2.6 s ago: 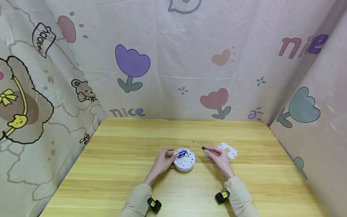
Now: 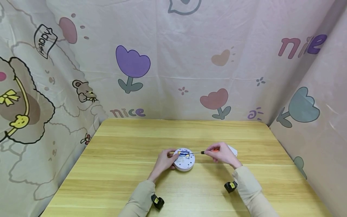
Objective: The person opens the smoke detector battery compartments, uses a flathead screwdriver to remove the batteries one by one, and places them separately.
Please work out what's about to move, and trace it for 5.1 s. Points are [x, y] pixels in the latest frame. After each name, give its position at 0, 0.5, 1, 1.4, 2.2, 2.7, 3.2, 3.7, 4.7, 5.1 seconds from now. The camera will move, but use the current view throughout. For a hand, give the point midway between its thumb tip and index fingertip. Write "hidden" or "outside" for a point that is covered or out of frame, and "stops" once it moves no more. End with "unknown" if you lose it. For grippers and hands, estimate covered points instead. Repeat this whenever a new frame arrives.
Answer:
right hand: [203, 154] [200, 154] [198, 153] [195, 153] [198, 152] [200, 153] [201, 154] stops

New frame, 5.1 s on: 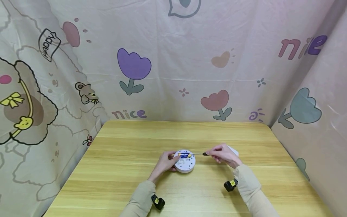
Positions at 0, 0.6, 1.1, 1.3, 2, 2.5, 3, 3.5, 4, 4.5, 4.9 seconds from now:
blue and yellow battery: [184, 154] [184, 154] [184, 154] [184, 154] [185, 154] [186, 154] [188, 156] [189, 157] [190, 160] [190, 163] [189, 163]

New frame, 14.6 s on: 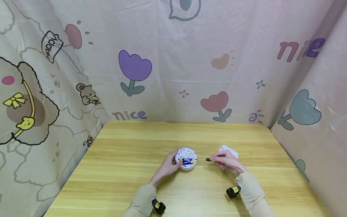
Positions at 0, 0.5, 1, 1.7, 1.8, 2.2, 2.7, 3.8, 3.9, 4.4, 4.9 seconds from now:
right hand: [208, 162] [209, 160] [210, 158] [208, 160] [208, 160] [208, 160] [208, 160] [208, 161] [208, 161] [203, 158] [192, 160]

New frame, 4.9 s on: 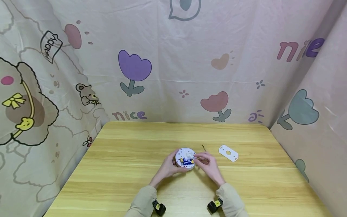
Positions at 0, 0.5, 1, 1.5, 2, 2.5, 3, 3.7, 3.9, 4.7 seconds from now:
blue and yellow battery: [188, 163] [186, 163] [186, 164] [186, 163] [186, 163] [187, 163] [189, 162] [194, 158] [197, 156] [207, 152]
right hand: [192, 160] [189, 162] [187, 163] [187, 164] [189, 163] [190, 162] [191, 162] [198, 159] [199, 158] [209, 155]

